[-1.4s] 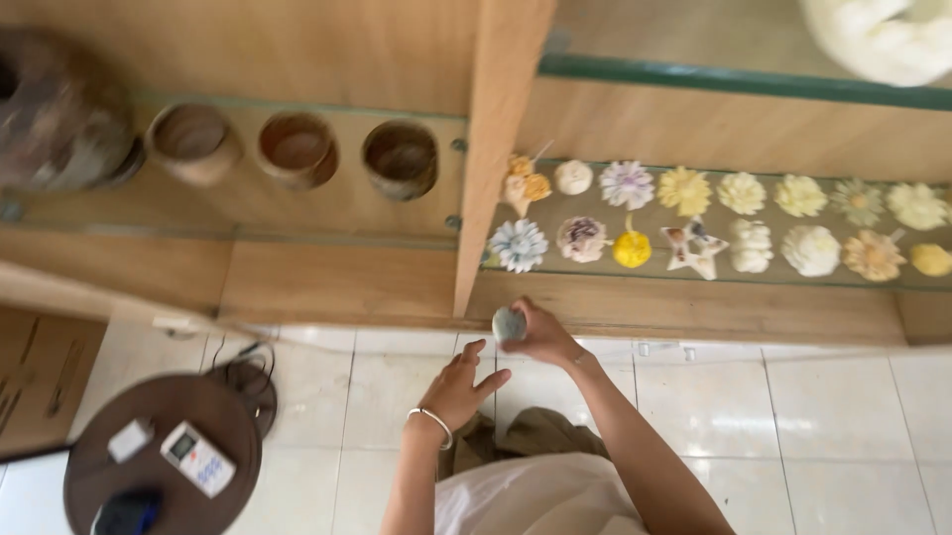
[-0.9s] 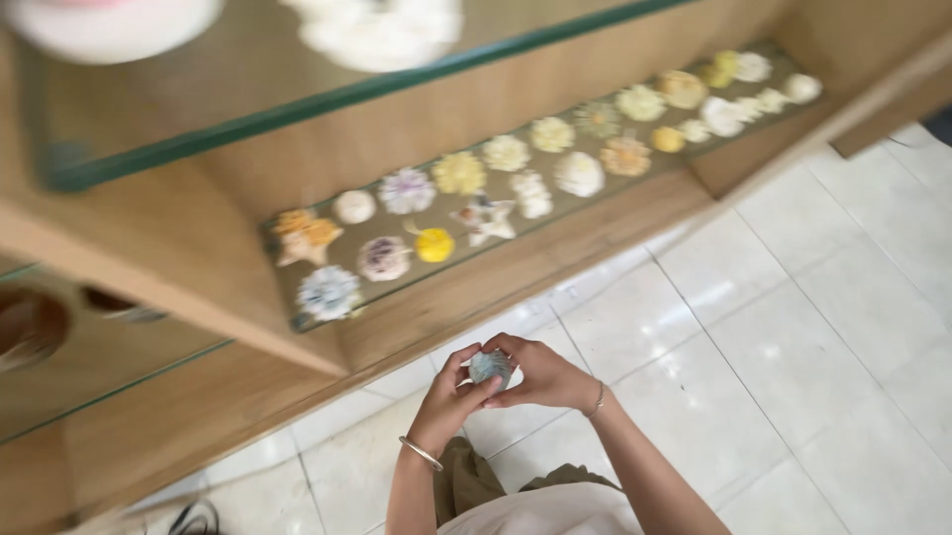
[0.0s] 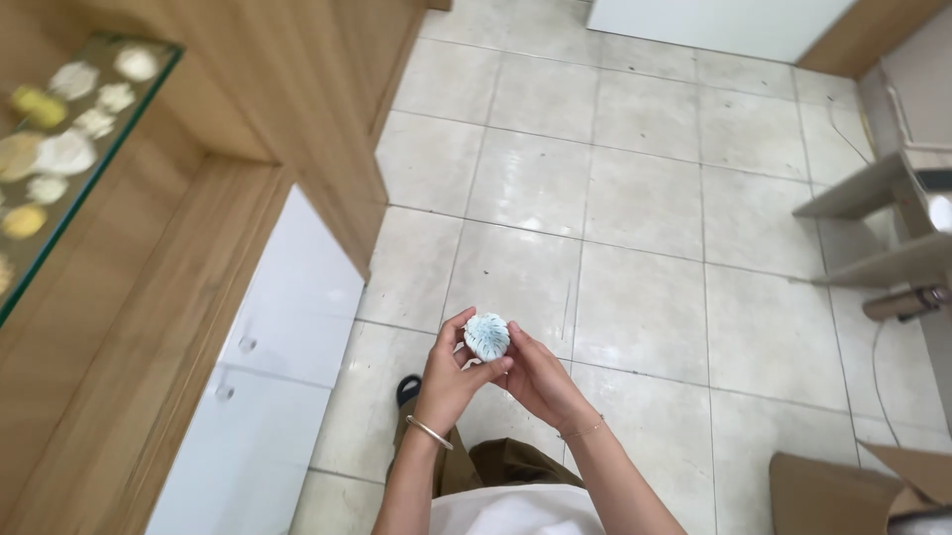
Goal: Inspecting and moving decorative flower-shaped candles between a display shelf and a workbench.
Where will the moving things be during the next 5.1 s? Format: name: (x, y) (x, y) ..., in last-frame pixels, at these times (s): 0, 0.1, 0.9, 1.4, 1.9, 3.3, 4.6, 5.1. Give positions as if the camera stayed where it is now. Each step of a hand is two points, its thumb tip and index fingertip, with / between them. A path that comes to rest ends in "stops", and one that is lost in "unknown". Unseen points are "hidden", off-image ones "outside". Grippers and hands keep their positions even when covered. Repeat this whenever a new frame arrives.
blue and white flower candle: (486, 337) (505, 319) (511, 89) outside outside outside outside outside
left hand: (509, 362)/(476, 309) (525, 349)/(493, 291) (520, 107)/(502, 60) outside outside outside outside outside
right hand: (512, 323)/(479, 327) (535, 305)/(501, 309) (543, 82)/(517, 79) outside outside outside outside outside

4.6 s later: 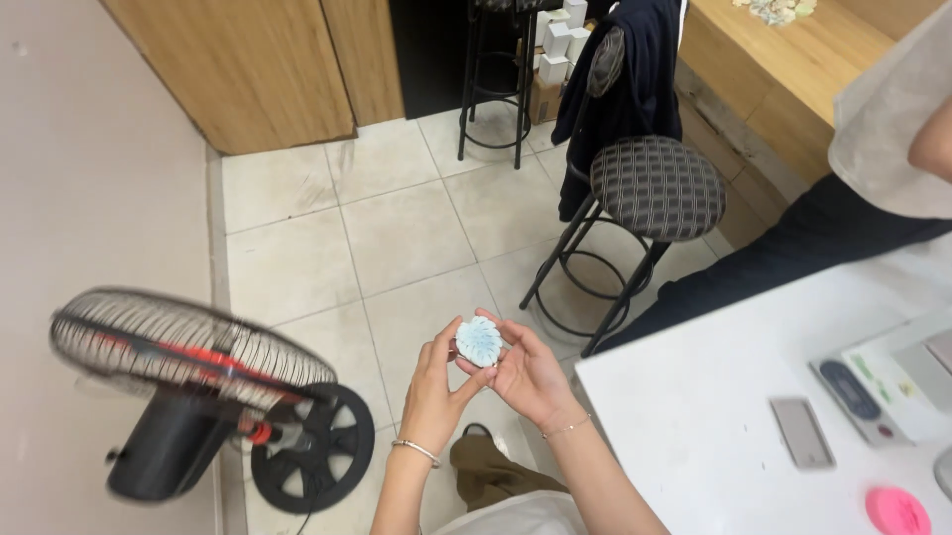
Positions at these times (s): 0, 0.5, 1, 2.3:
blue and white flower candle: (478, 342) (483, 181) (483, 64) outside
left hand: (495, 375)/(457, 319) (494, 200)/(470, 161) (478, 75)/(475, 46) outside
right hand: (510, 323)/(478, 313) (510, 171)/(486, 165) (507, 61)/(493, 57) outside

